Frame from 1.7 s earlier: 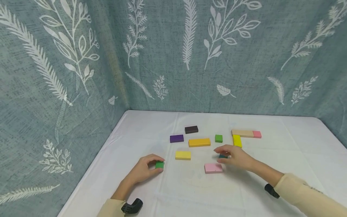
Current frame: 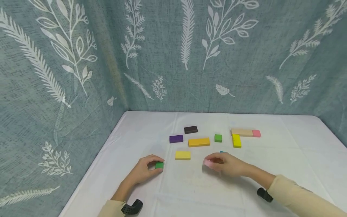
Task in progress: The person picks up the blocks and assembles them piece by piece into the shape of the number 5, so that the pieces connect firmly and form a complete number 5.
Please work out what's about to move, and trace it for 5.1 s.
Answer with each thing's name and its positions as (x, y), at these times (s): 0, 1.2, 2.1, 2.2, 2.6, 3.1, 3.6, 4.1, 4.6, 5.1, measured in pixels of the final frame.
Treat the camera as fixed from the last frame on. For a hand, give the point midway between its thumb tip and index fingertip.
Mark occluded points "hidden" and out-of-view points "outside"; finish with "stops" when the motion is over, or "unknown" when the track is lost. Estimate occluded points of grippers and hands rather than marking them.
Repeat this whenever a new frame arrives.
light pink rectangular block: (211, 165) (205, 181) (205, 180) (205, 181) (208, 171) (217, 163) (219, 165) (231, 158) (240, 156) (239, 154)
right hand: (200, 161) (203, 165) (192, 179) (193, 178) (196, 164) (204, 158) (208, 159) (222, 154) (232, 152) (231, 150)

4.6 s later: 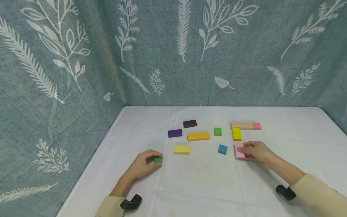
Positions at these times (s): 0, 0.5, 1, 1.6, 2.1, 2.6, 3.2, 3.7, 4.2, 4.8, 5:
right hand: (231, 146) (231, 145) (232, 143) (232, 142) (227, 130) (215, 128) (201, 131) (191, 135) (189, 135) (190, 136) (194, 134)

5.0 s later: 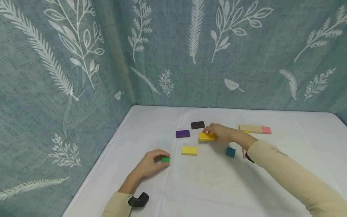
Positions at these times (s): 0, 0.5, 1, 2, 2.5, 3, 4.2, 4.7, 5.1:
long orange block: (209, 137) (230, 131) (249, 133) (266, 156) stops
right hand: (202, 135) (222, 131) (240, 134) (253, 154) (252, 153) (249, 148) (222, 129) (214, 131) (214, 131)

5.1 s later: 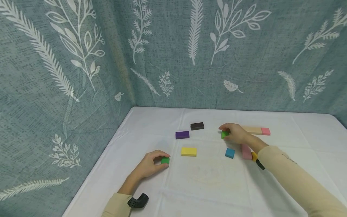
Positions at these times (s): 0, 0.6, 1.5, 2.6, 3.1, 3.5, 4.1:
small light green square block: (225, 134) (246, 128) (285, 147) (285, 156) stops
right hand: (214, 132) (233, 127) (271, 145) (268, 154) (270, 154) (272, 148) (258, 148)

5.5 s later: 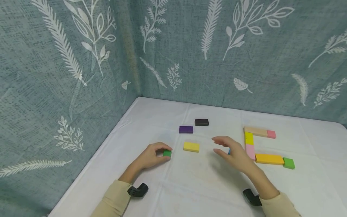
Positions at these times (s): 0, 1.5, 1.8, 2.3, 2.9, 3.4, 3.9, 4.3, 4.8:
pale yellow rectangular block: (191, 147) (191, 147) (190, 147) (191, 146) (195, 141) (200, 146) (212, 146) (230, 150) (245, 155)
right hand: (206, 143) (181, 142) (182, 144) (182, 143) (189, 137) (189, 141) (202, 140) (220, 143) (236, 146)

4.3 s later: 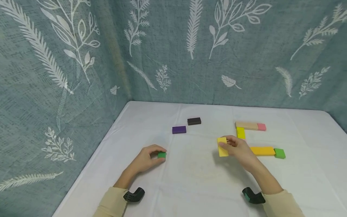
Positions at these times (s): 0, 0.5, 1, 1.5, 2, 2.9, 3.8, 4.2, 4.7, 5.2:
pale yellow rectangular block: (223, 146) (237, 150) (250, 154) (258, 159) (267, 160) (281, 165) stops
right hand: (212, 140) (228, 142) (239, 145) (248, 152) (259, 153) (272, 160) (277, 161) stops

